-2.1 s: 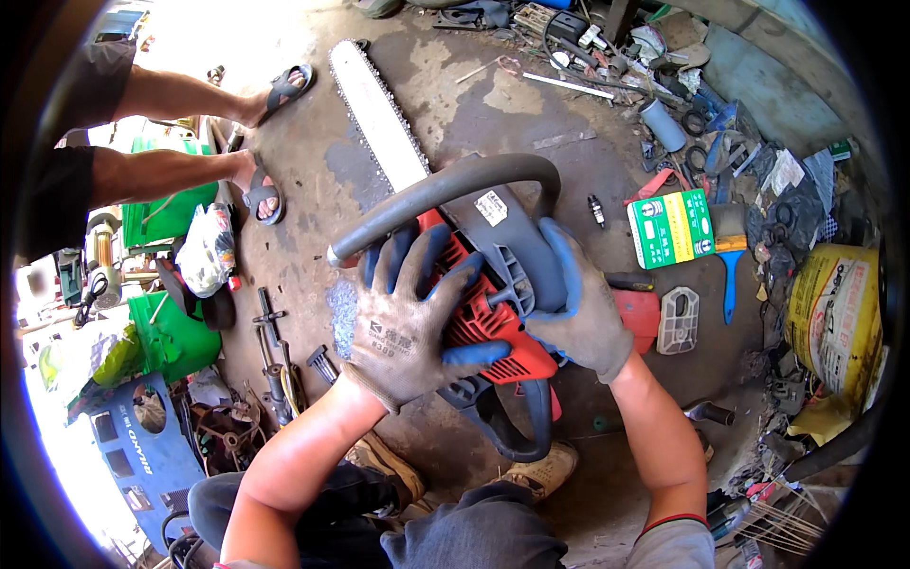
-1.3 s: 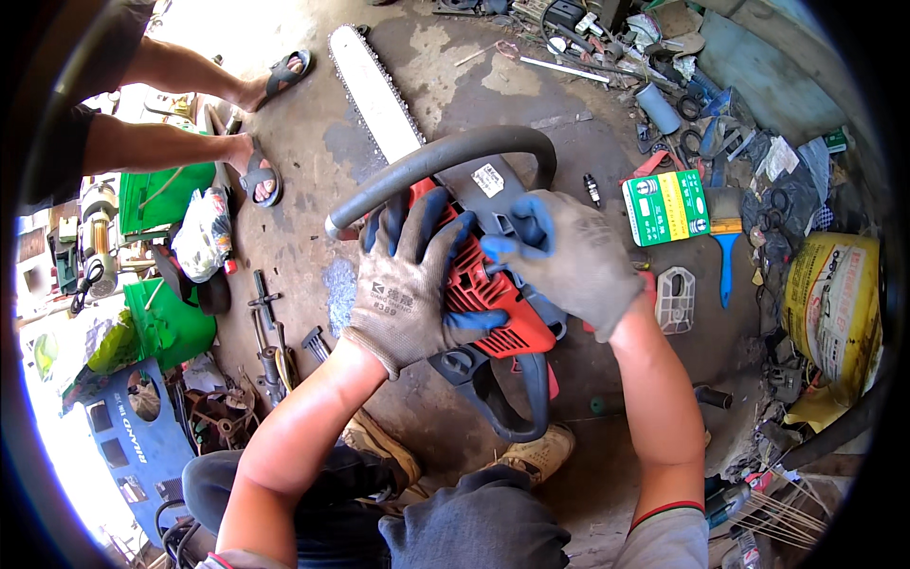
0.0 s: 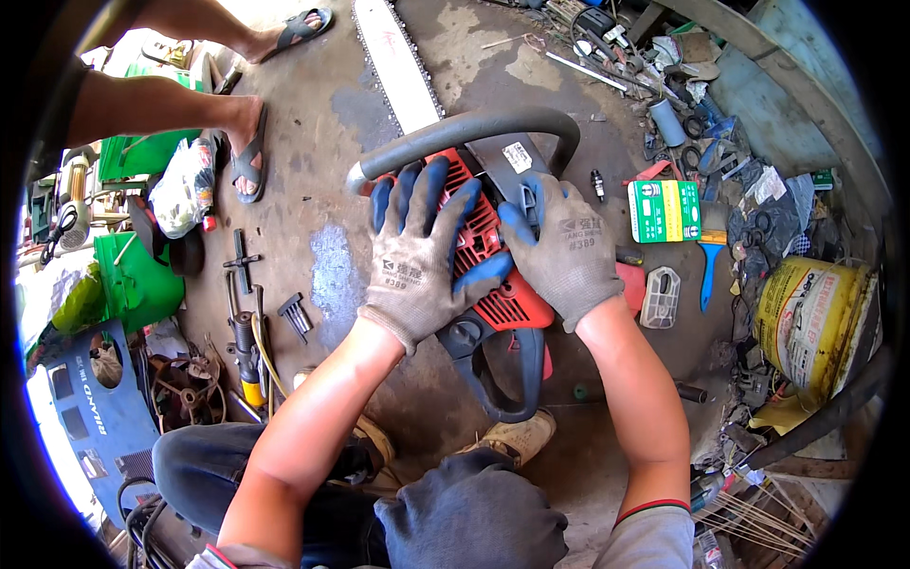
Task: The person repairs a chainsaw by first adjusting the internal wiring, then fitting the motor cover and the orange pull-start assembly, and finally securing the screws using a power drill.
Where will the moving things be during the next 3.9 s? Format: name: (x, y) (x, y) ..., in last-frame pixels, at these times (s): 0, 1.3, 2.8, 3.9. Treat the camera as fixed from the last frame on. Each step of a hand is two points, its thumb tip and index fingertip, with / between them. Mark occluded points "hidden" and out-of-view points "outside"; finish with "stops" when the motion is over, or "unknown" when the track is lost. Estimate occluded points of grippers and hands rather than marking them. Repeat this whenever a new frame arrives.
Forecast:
red and grey chainsaw: (476, 228) (476, 234) (477, 230) (495, 236)
grey pull-start handle: (529, 203) (558, 225) (545, 202) (552, 194)
left hand: (499, 270)/(465, 185) (506, 275)/(493, 203) (520, 286)/(495, 194) (478, 233)/(480, 190)
right hand: (513, 216)/(537, 187) (544, 219)/(551, 200) (532, 207)/(547, 171) (538, 209)/(548, 179)

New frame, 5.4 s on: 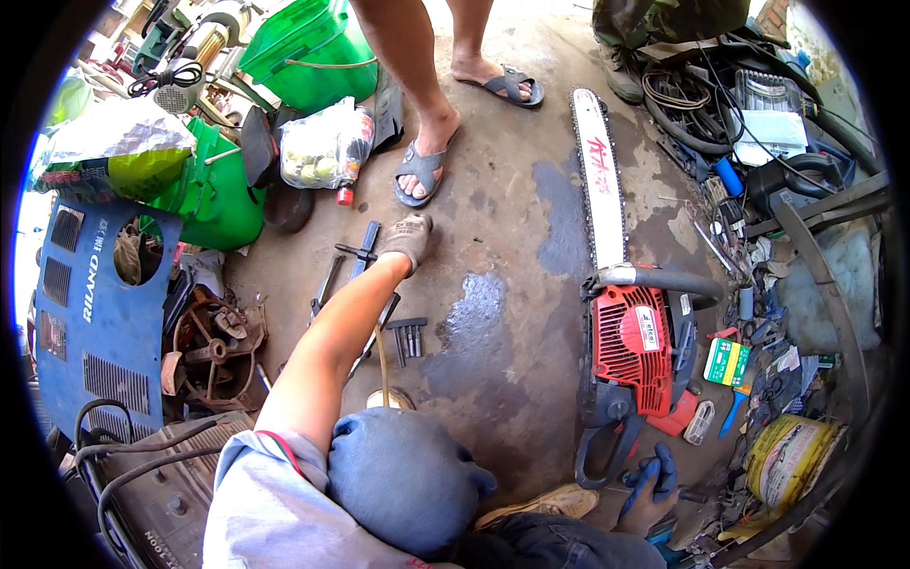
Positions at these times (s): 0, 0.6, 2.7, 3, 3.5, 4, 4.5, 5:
teal cordless impact driver: hidden hidden (663, 560) (663, 560) (661, 559) (694, 547) (668, 530) (698, 501)
bunch of small dark screws: hidden hidden (485, 205) (524, 283) (605, 384) (658, 458) (650, 423) (631, 399)
left hand: (424, 237)/(429, 228) (470, 209)/(467, 203) (496, 197)/(496, 197) (514, 264)/(530, 264) (594, 433)/(602, 429) (663, 446)/(670, 451) (646, 411)/(658, 414) (623, 386)/(640, 398)
right hand: (656, 460)/(662, 445) (656, 479)/(665, 466) (595, 537)/(607, 529) (595, 544)/(601, 539) (660, 543)/(663, 547) (671, 542)/(683, 522) (631, 533)/(651, 517) (660, 521)/(678, 496)

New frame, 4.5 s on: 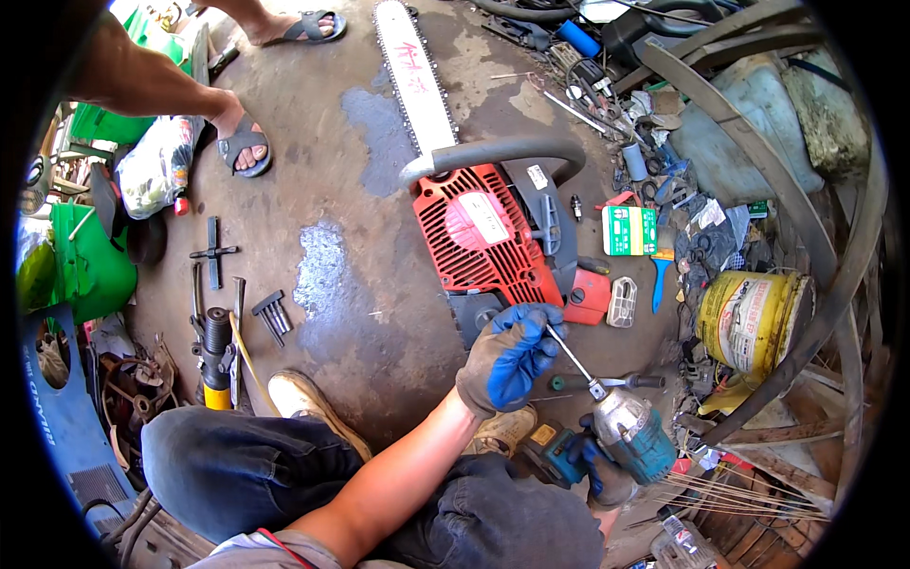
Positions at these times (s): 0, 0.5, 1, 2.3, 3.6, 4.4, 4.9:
teal cordless impact driver: (626, 437) (636, 410) (536, 333) (515, 301) (545, 321) (632, 443) (626, 452)
bunch of small dark screws: (543, 326) (506, 305) hidden hidden hidden (570, 336) (563, 337)
left hand: (530, 314)/(552, 313) (490, 292)/(517, 301) (462, 270)/(480, 299) (461, 282)/(469, 334) (461, 281)/(490, 275) (569, 337)/(578, 329) (560, 336)/(565, 317)
right hand: (586, 446)/(604, 423) (602, 437)/(610, 406) (544, 368)/(535, 329) (536, 336)/(527, 295) (568, 353)/(568, 297) (589, 456)/(605, 424) (571, 457)/(599, 426)

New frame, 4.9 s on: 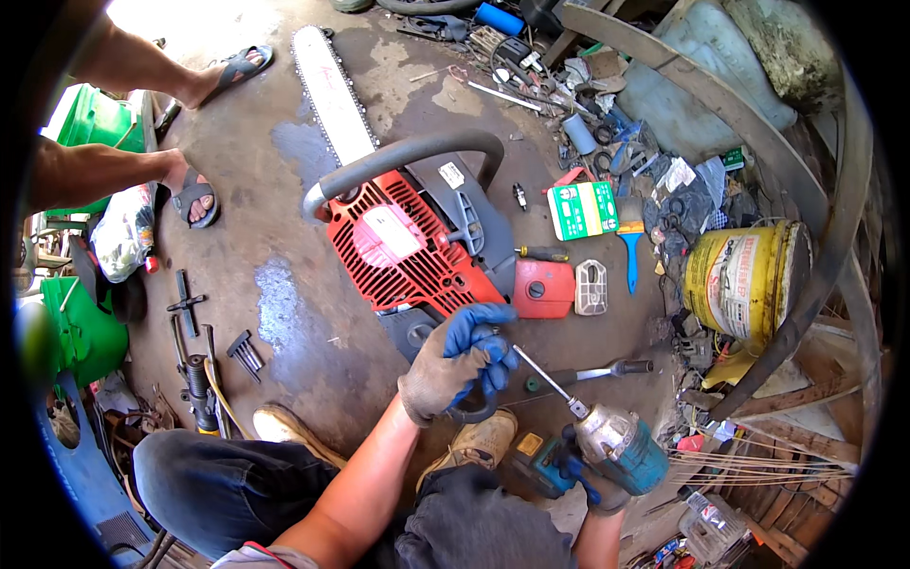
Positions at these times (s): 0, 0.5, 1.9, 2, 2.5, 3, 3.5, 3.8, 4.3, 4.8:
teal cordless impact driver: (614, 450) (620, 448) (608, 361) (602, 346) (567, 282) (589, 301) (584, 314) (610, 288) (583, 271) (622, 339)
bunch of small dark screws: (506, 343) (501, 347) (461, 286) (463, 284) hidden hidden hidden hidden hidden hidden
left hand: (499, 343)/(509, 321) (488, 365)/(507, 336) (467, 299)/(487, 271) (468, 295)/(489, 268) (472, 288)/(489, 265) (478, 288)/(493, 264) (473, 287)/(485, 268) (481, 287)/(495, 266) (466, 279)/(484, 258) (491, 304)/(511, 295)
right hand: (560, 459)/(583, 425) (576, 469)/(601, 431) (585, 403)/(581, 370) (585, 390)/(576, 351) (571, 328)/(562, 277) (598, 346)/(590, 306) (600, 345)/(582, 301) (591, 351)/(587, 306) (570, 339)/(563, 274) (590, 393)/(591, 341)

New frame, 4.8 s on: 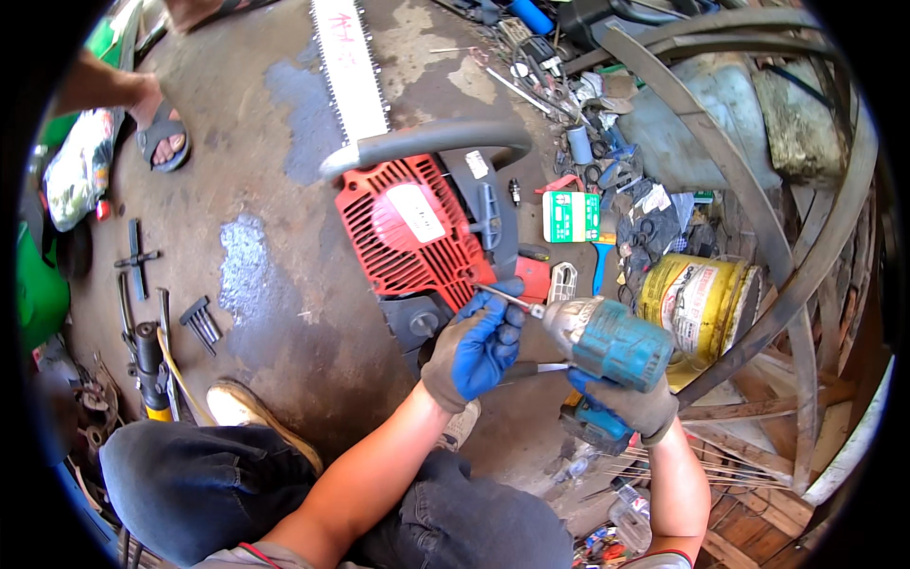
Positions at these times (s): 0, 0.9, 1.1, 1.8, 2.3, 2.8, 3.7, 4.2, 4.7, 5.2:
teal cordless impact driver: (611, 344) (588, 357) (580, 361) (571, 401) (578, 416) (594, 397) (561, 310) (564, 309) (556, 301) (527, 282)
left hand: (491, 297)/(510, 290) (458, 289)/(499, 291) (462, 293)/(501, 293) (473, 301)/(522, 298) (477, 299)/(521, 313) (471, 283)/(528, 280) (477, 285)/(501, 279) (474, 280)/(505, 269) (467, 278)/(494, 263) (451, 266)/(470, 259)
right hand: (579, 389)/(583, 343) (563, 392)/(568, 353) (553, 392)/(558, 354) (535, 432)/(550, 394) (539, 445)/(558, 403) (554, 434)/(567, 399) (554, 339)/(531, 302) (561, 344)/(543, 309) (557, 338)/(551, 301) (556, 294)/(557, 265)

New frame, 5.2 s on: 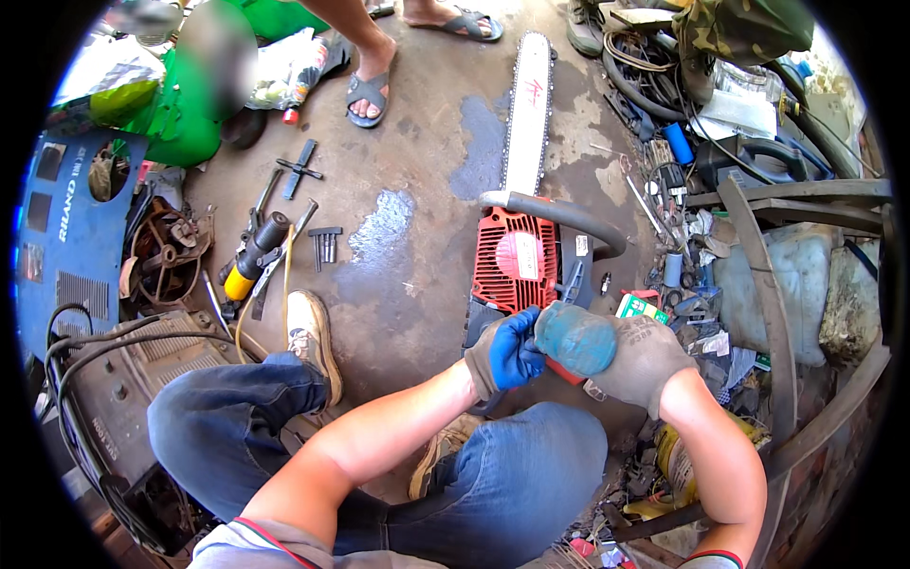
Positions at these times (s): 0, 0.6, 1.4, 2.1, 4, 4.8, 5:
teal cordless impact driver: (576, 339) (618, 344) (694, 335) (656, 338) (624, 229) (611, 229) (614, 229)
bunch of small dark screws: hidden hidden (507, 162) (546, 194) hidden hidden hidden
left hand: (533, 309)/(548, 311) (548, 264)/(551, 298) (504, 156)/(532, 157) (530, 203)/(559, 187) (543, 224)/(563, 228) (530, 222)/(552, 225) (534, 221)/(559, 224)
right hand: (590, 355)/(603, 340) (631, 357)/(625, 316) (646, 344)/(672, 312) (625, 355)/(643, 325) (630, 244)/(626, 230) (616, 252)/(626, 234) (618, 251)/(624, 234)

